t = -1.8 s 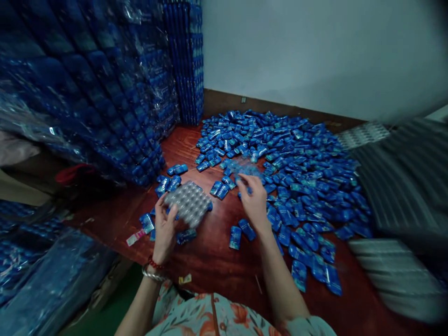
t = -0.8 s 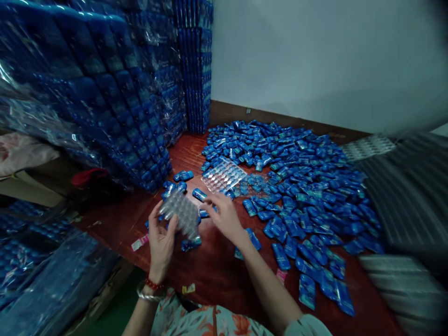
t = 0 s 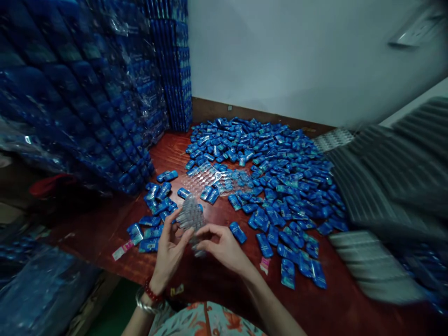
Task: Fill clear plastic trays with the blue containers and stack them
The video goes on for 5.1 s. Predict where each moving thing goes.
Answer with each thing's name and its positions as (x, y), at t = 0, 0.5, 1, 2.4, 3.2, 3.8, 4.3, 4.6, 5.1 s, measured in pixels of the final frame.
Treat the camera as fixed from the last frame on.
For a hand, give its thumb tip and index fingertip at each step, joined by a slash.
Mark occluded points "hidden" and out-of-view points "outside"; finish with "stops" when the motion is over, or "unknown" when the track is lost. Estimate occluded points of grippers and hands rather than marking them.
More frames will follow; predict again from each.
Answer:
stack of clear plastic trays: (190, 221) (175, 227) hidden (111, 220) stops
clear plastic tray: hidden hidden (239, 237) (246, 251) stops
blue container: hidden hidden (193, 210) (193, 210) (226, 216) (226, 235) (225, 234) (225, 237) (231, 241)
blue container: hidden hidden hidden hidden (269, 221) (246, 239) (245, 241) (243, 242) (240, 242)
left hand: (191, 228)/(182, 209) (171, 236)/(160, 217) unknown
right hand: (196, 241)/(195, 240) (188, 236)/(184, 241) (244, 265)/(240, 270) (252, 232)/(251, 226) (264, 220)/(256, 214) (251, 252)/(239, 240) (253, 256)/(239, 243) (253, 256)/(239, 243) (246, 255)/(235, 244)

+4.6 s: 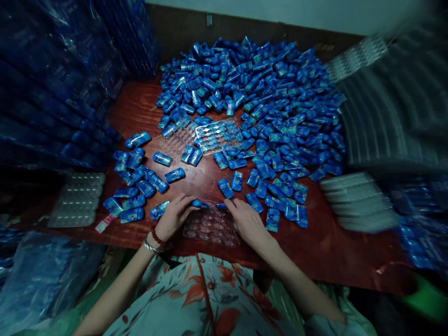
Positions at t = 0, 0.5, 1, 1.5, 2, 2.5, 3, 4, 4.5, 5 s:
blue container: (199, 203) (208, 206) (206, 200) (204, 193) (201, 190) stops
blue container: (222, 205) (217, 206) (217, 206) (217, 197) (214, 191) stops
blue container: (175, 175) (175, 175) (175, 175) (175, 175) (173, 169) (200, 201) (205, 194) (200, 196) stops
blue container: hidden hidden hidden hidden (237, 176) (217, 202) (215, 196) stops
blue container: hidden hidden hidden hidden hidden hidden hidden (220, 205) (213, 199) (216, 203)
left hand: (196, 206)/(200, 198) (200, 212)/(210, 206) (205, 213)/(211, 209) (198, 187)/(201, 177) (178, 174)/(178, 167) (196, 204)/(205, 198) (194, 202)/(202, 189) (194, 203)/(200, 195) (201, 209)/(210, 201) (154, 214)/(140, 206)
right hand: (238, 213)/(225, 202) (231, 212)/(221, 203) (222, 212)/(216, 204) (226, 188)/(225, 185) (233, 181)/(235, 173) (227, 209)/(218, 200) (223, 199)/(218, 188) (226, 211)/(222, 204) (214, 207)/(208, 200) (247, 203)/(255, 201)

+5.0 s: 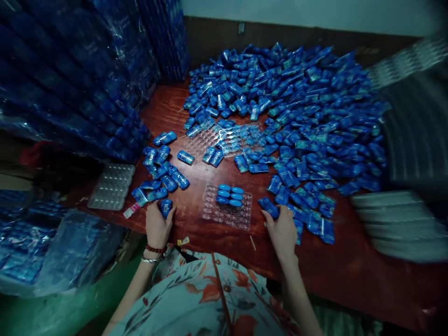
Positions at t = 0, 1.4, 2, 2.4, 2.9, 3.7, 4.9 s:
blue container: (165, 207) (225, 206) stops
blue container: (269, 207) (238, 210) stops
blue container: (178, 177) (178, 177) (182, 183) (187, 187) (217, 222) (219, 214) (219, 210)
blue container: hidden (299, 228) (268, 227) (239, 221) (237, 222) (233, 216) (233, 215)
blue container: hidden hidden hidden hidden (168, 184) (168, 184) (176, 180)
left hand: (175, 208)/(163, 198) (190, 202)/(190, 191) (183, 192)/(187, 184) (193, 191)/(189, 182) (212, 227)/(219, 219) (214, 215)/(225, 213) (180, 189)/(180, 178)
right hand: (267, 208)/(275, 207) (288, 222)/(304, 217) (263, 229)/(265, 222) (245, 226)/(237, 218) (247, 226)/(237, 219) (239, 223)/(237, 210) (269, 179)/(280, 174)

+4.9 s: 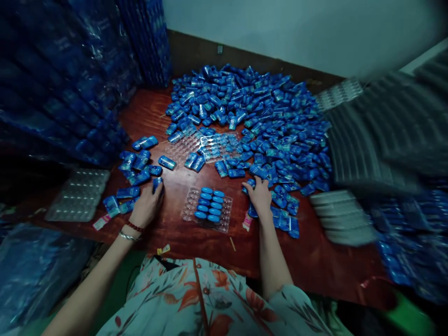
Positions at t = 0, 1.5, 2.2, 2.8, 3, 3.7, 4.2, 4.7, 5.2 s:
blue container: (158, 185) (197, 221) (196, 221) (197, 222) (195, 222) (196, 224) (202, 222) (199, 215) (195, 217)
blue container: hidden hidden (286, 219) (286, 219) (286, 219) (226, 231) (212, 225) (215, 220) (215, 220)
left hand: (162, 195)/(162, 183) (189, 226)/(198, 217) (189, 227)/(197, 218) (188, 228)/(196, 219) (188, 229)/(195, 219) (187, 230)/(198, 223) (199, 230)/(208, 224) (193, 220)/(201, 207) (253, 217)/(259, 207)
right hand: (246, 183)/(255, 178) (264, 207)/(264, 197) (328, 221)/(323, 216) (302, 222)/(298, 211) (301, 226)/(283, 215) (235, 237)/(233, 229) (212, 230)/(208, 227) (253, 224)/(252, 213) (301, 237)/(304, 229)

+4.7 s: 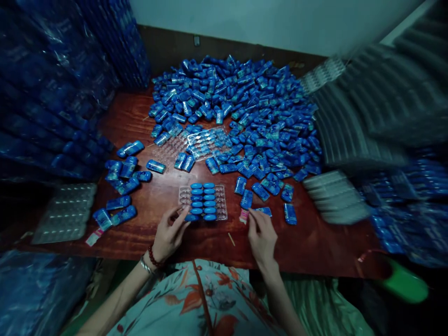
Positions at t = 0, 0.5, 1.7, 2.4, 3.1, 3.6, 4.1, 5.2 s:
blue container: (155, 166) (155, 166) (158, 166) (172, 188) (176, 191) (182, 189) (184, 188) (185, 182)
blue container: (290, 214) (290, 214) (287, 214) (256, 210) (224, 186) (218, 188) stops
left hand: (187, 223)/(192, 209) (248, 210)/(254, 200) (162, 167)/(154, 161) (172, 192)/(172, 181) (172, 193)/(173, 188) (179, 190)/(186, 190) (178, 194)/(186, 179) (192, 222)/(197, 223)
right hand: (247, 218)/(246, 208) (296, 223)/(298, 215) (281, 216)/(293, 208) (253, 214)/(256, 205) (227, 187)/(225, 185) (225, 190)/(222, 189) (220, 193)/(218, 185) (219, 210)/(218, 195)

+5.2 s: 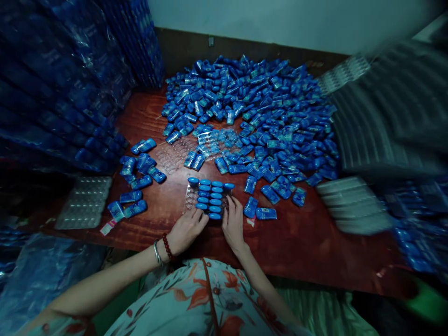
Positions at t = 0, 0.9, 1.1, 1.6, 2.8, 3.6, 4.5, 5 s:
blue container: (157, 175) (160, 175) (163, 179) (172, 190) (191, 187) stops
blue container: (251, 207) (248, 212) (241, 200) (229, 193) stops
blue container: hidden hidden hidden (136, 184) (142, 181) (188, 196) stops
blue container: (250, 185) (250, 185) (250, 185) (250, 185) (248, 186) (226, 200) stops
blue container: (266, 214) (266, 214) (266, 214) (266, 214) (266, 214) (266, 214) (266, 214) (272, 222)
left hand: (199, 220)/(204, 222) (156, 180)/(166, 177) (161, 184)/(172, 179) (167, 194)/(172, 184) (146, 184)/(142, 175) (180, 200)/(189, 191) (177, 200)/(187, 189) (144, 197)/(146, 190)
right hand: (226, 210)/(226, 194) (249, 214)/(245, 210) (243, 204)/(245, 196) (237, 197)/(227, 192) (245, 185)/(250, 174) (238, 208)/(224, 200) (235, 206)/(225, 196) (277, 224)/(273, 214)

